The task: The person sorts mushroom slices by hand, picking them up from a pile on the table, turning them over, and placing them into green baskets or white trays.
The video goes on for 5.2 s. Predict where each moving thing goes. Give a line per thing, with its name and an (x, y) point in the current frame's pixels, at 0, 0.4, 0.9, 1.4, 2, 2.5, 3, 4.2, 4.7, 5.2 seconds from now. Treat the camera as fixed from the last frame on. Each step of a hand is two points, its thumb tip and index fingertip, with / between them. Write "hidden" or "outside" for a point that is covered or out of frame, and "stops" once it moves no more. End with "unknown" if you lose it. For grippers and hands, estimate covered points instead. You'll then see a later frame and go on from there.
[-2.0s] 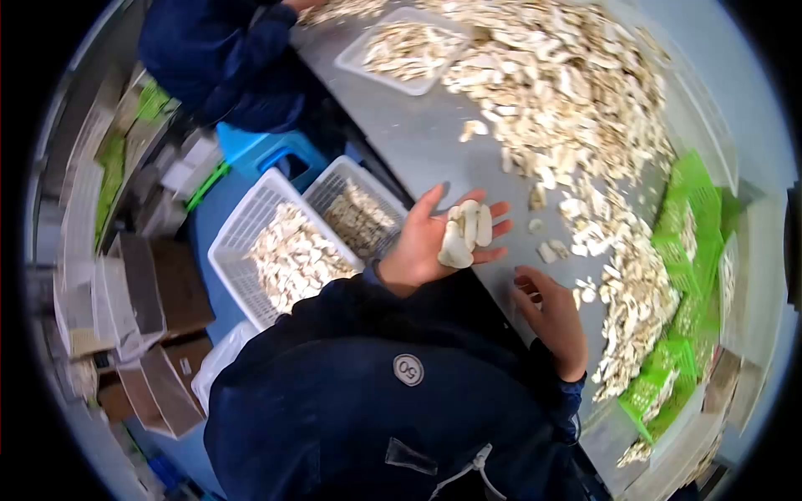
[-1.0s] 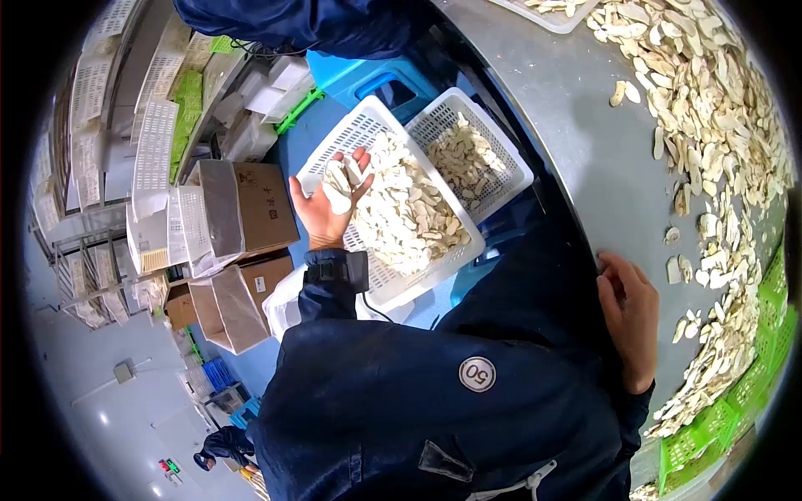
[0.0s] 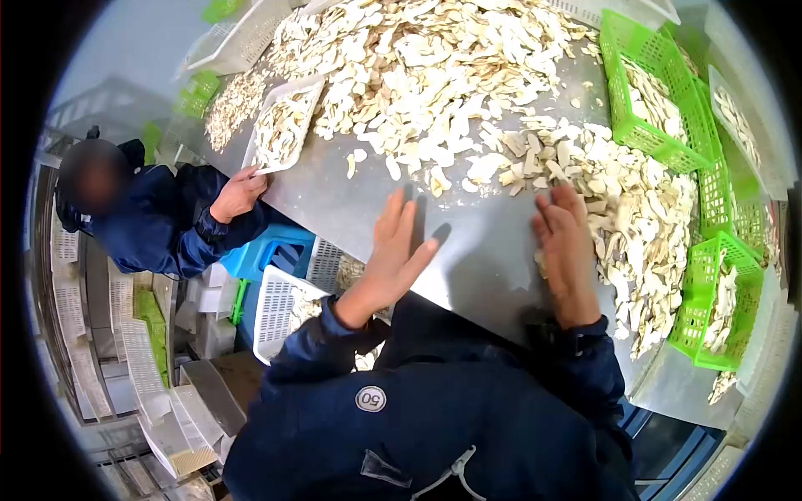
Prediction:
broad irregular mushroom slice: hidden hidden hidden hidden hidden (553, 180) (553, 180) (558, 207) (558, 213) (552, 221)
long narrow mushroom slice: hidden hidden hidden hidden hidden hidden hidden (491, 125) (529, 199) (532, 206)
small batch of loose mushroom slices: hidden hidden hidden hidden (461, 140) (470, 201) (468, 187) stops
scattered mushroom slices: (520, 159) (547, 157) (608, 165) (611, 160) stops
left hand: (429, 244)/(407, 200) (520, 211)/(505, 161) (608, 176)/(594, 141) (602, 165)/(586, 113) (500, 121)/(481, 84) (499, 180)/(486, 152) (519, 130)/(529, 110) (488, 135)/(497, 113) (550, 203)/(551, 185) (551, 225)/(555, 212)
right hand: (553, 208)/(559, 184) (500, 291)/(489, 277) (570, 217)/(574, 202) (602, 212)/(618, 189) (557, 227)/(560, 197) (583, 213)/(592, 190) (578, 214)/(585, 191) (562, 212)/(560, 195) (571, 212)/(565, 198) (557, 218)/(549, 201)

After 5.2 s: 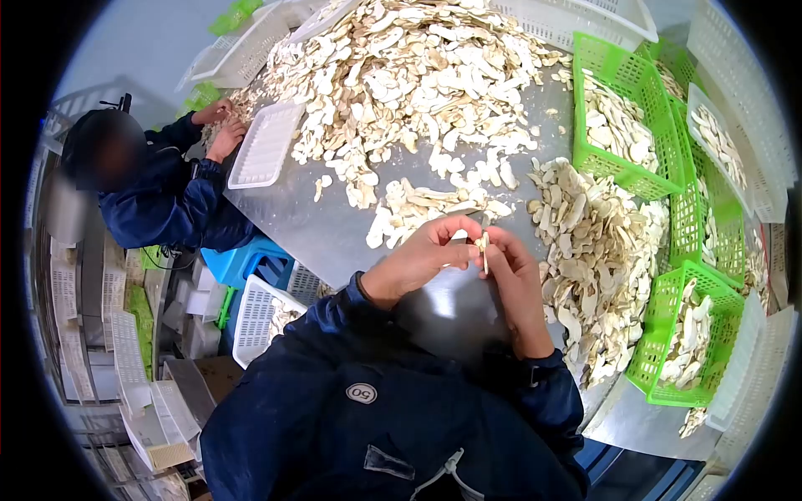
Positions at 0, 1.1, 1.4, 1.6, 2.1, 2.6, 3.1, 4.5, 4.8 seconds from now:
broad irregular mushroom slice: (484, 250) (501, 232) (459, 269) (428, 272) (301, 268) (265, 122) (375, 214) (701, 485) (691, 494)
long narrow mushroom slice: (459, 235) (442, 260) (433, 266) (427, 270) (413, 279) (404, 267) (422, 288) (458, 287) (461, 288)
left hand: (477, 254)/(483, 242) (451, 246)/(465, 236) (438, 266)/(451, 225) (441, 263)/(458, 239) (410, 275)/(428, 262) (397, 285)/(414, 242) (415, 306)/(443, 267) (457, 291)/(472, 285) (459, 296)/(475, 284)
right hand: (488, 248)/(484, 231) (511, 244)/(494, 243) (482, 268)/(472, 281) (427, 266)/(424, 278) (301, 265)/(314, 266) (262, 121)/(267, 129) (386, 231)/(386, 242) (695, 478)/(695, 473) (689, 483)/(693, 473)

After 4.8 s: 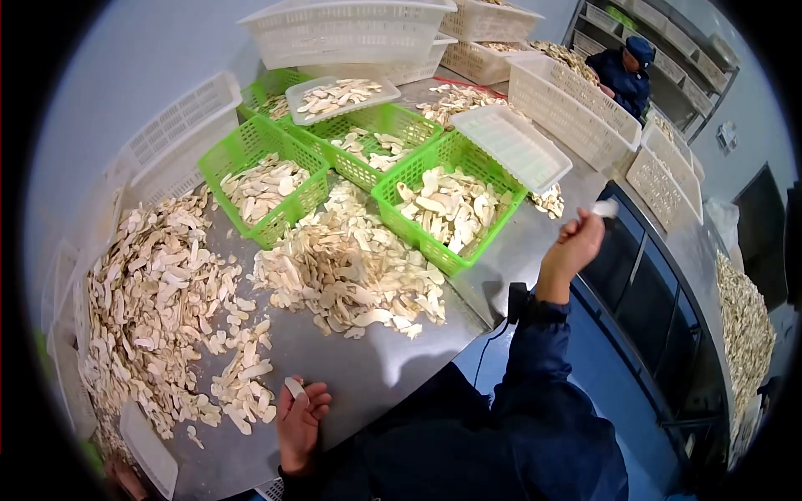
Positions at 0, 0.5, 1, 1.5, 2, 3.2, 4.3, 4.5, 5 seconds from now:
long narrow mushroom slice: (296, 390) (303, 389) (274, 379) hidden hidden (252, 369) (253, 369) (259, 370) (272, 373)
left hand: (300, 394)/(298, 378) (304, 385)/(313, 384) (269, 383)/(273, 379) (280, 377)/(281, 374) (307, 393)/(286, 373) (256, 383)/(244, 363) (233, 376)/(238, 364) (251, 388)/(261, 384) (225, 380)/(220, 374)
right hand: (590, 214)/(580, 210) (492, 262)/(492, 250) (268, 351)/(259, 349) (272, 366)/(262, 371) (271, 364)/(265, 372) (268, 360)/(263, 362) (262, 375)/(260, 375) (261, 371)/(260, 373) (261, 374)/(258, 362)

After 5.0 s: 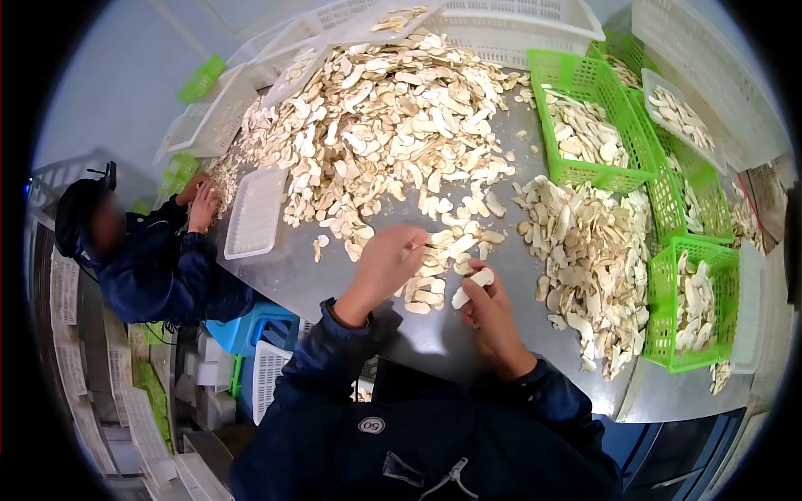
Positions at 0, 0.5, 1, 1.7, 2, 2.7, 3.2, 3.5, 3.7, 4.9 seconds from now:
long narrow mushroom slice: (472, 287) (470, 288) (472, 284) (482, 273) (512, 262) hidden hidden hidden hidden hidden
slender oval mushroom slice: hidden hidden (471, 312) (490, 308) (499, 305) (600, 386) (579, 382) (559, 364) (565, 369) (550, 330)
small batch of loose mushroom slices: (435, 263) (438, 263) (449, 253) stops
left hand: (423, 250)/(422, 241) (437, 238)/(438, 217) (411, 235)/(411, 215) (401, 277)/(386, 246) (423, 210)/(422, 188) (558, 335)/(564, 320) (548, 324)/(559, 306) (544, 339)/(556, 326) (546, 318)/(559, 299) (548, 321)/(556, 297)
right hand: (465, 280)/(467, 265) (463, 285)/(462, 271) (471, 277)/(458, 271) (465, 280)/(458, 284) (490, 272)/(483, 264) (587, 384)/(588, 371) (572, 383)/(569, 380) (552, 371)/(548, 373) (556, 376)/(552, 377) (584, 350)/(561, 345)

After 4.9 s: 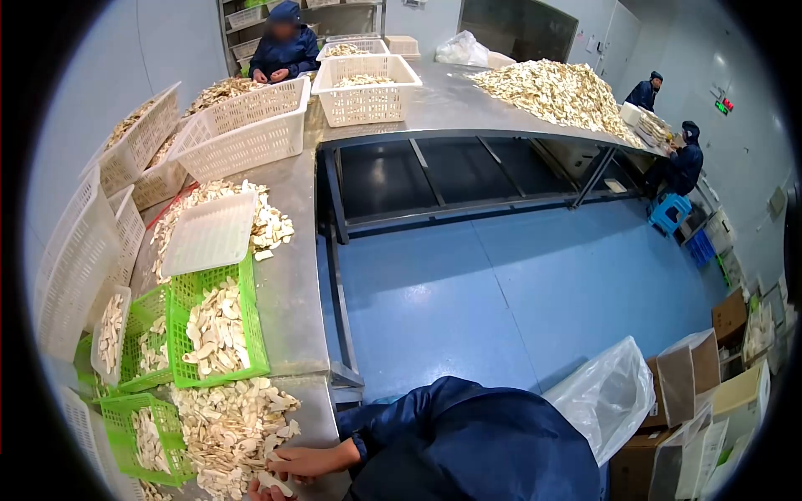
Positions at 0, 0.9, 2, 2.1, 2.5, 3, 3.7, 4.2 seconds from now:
slender oval mushroom slice: (276, 483) (290, 481) (295, 480) (295, 479) (296, 480) (303, 497) hidden hidden
left hand: (272, 485)/(258, 476) (314, 482)/(265, 459) (324, 479)/(273, 458) (320, 479)/(272, 458) (317, 479)/(281, 464) (321, 494)/(273, 473) outside/(270, 490) outside/(272, 489)
right hand: (270, 463)/(281, 473) (282, 479)/(294, 481) (288, 482)/(286, 484) (290, 482)/(289, 485) (287, 483)/(290, 488) (287, 495)/(294, 500) outside outside

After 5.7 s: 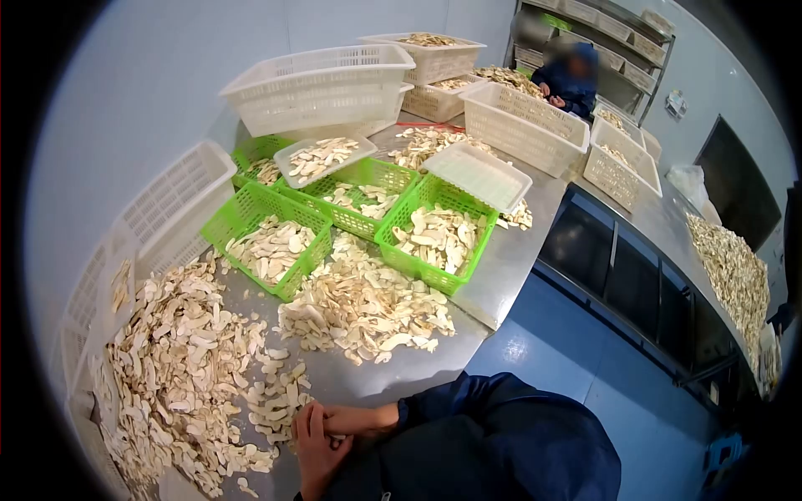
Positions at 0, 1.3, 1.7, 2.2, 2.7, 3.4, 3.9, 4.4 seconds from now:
slender oval mushroom slice: (336, 438) (351, 442) (360, 445) (354, 436) (341, 424) (335, 406) (315, 392) (318, 395)
left hand: (348, 438)/(319, 407) (365, 443)/(335, 415) (364, 453)/(327, 437) (322, 470)/(300, 472) (321, 459)/(299, 462) (316, 470)/(293, 470) (301, 479)/(288, 476) (296, 436)/(281, 428)
right hand: (308, 430)/(305, 434) (324, 438)/(317, 443) (337, 442)/(330, 444) (334, 436)/(325, 436) (320, 422)/(312, 426) (316, 400)/(311, 403) (293, 382)/(285, 379) (297, 388)/(291, 387)

